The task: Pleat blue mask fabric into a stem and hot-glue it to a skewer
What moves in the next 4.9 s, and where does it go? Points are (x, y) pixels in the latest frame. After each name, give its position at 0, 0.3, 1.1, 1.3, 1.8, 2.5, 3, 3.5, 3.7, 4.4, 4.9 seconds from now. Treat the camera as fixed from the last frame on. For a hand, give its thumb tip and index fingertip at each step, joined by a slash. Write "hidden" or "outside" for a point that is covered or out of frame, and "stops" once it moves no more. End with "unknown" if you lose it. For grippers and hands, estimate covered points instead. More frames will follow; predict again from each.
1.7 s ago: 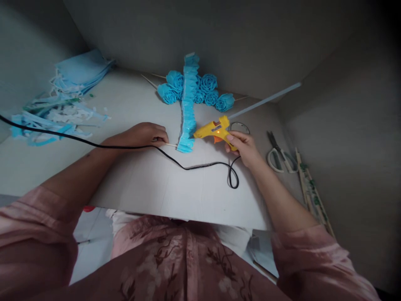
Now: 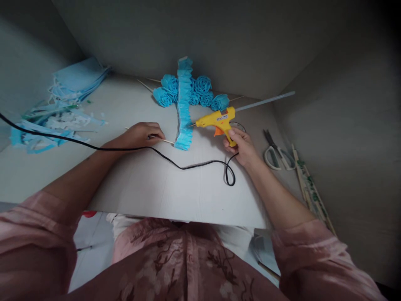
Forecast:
yellow hot glue gun: (220, 121) (220, 121) (210, 130) (209, 130) (208, 130) (217, 123) (213, 131) (210, 133) (214, 131) (212, 130) (216, 128)
right hand: (227, 129)/(225, 135) (226, 129)/(223, 134) (216, 136)/(212, 137) (213, 137)/(210, 137) (214, 137)/(211, 138) (221, 133)/(219, 135) (218, 140)/(214, 136) (215, 143)/(211, 139) (218, 140)/(215, 138) (218, 140)/(215, 137) (222, 136)/(218, 137)

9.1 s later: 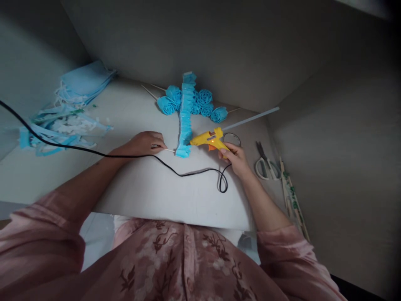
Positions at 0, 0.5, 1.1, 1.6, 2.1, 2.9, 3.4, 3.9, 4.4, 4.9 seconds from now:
yellow hot glue gun: (212, 140) (211, 140) (228, 129) (230, 121) (222, 136) (213, 148) (208, 152) (210, 151) (213, 147) (212, 145)
right hand: (219, 149)/(214, 149) (217, 150)/(213, 149) (223, 146)/(223, 144) (226, 131)/(224, 131) (219, 149)/(215, 141) (212, 158)/(209, 151) (207, 161)/(205, 155) (209, 160)/(207, 155) (212, 157)/(208, 151) (209, 155)/(206, 150)

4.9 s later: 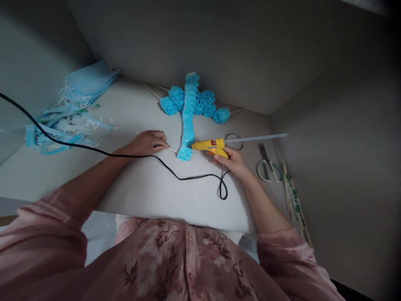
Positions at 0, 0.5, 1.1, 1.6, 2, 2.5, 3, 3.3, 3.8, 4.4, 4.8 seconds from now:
yellow hot glue gun: (214, 146) (215, 147) (215, 143) (221, 139) (218, 139) (211, 140) (216, 137) (210, 138) (224, 134) (216, 143) (216, 144)
right hand: (211, 156)/(208, 151) (213, 155)/(210, 151) (214, 151)/(212, 149) (219, 148)/(216, 145) (214, 149)/(214, 145) (210, 150)/(209, 147) (214, 147)/(212, 143) (208, 147)/(207, 145) (219, 147)/(217, 141) (216, 155)/(210, 149) (217, 156)/(211, 152)

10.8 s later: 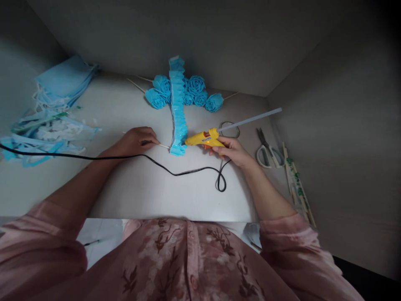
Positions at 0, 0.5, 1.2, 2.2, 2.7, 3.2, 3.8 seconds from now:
left hand: (155, 142)/(157, 146) (167, 140)/(172, 143) (173, 140)/(178, 146) stops

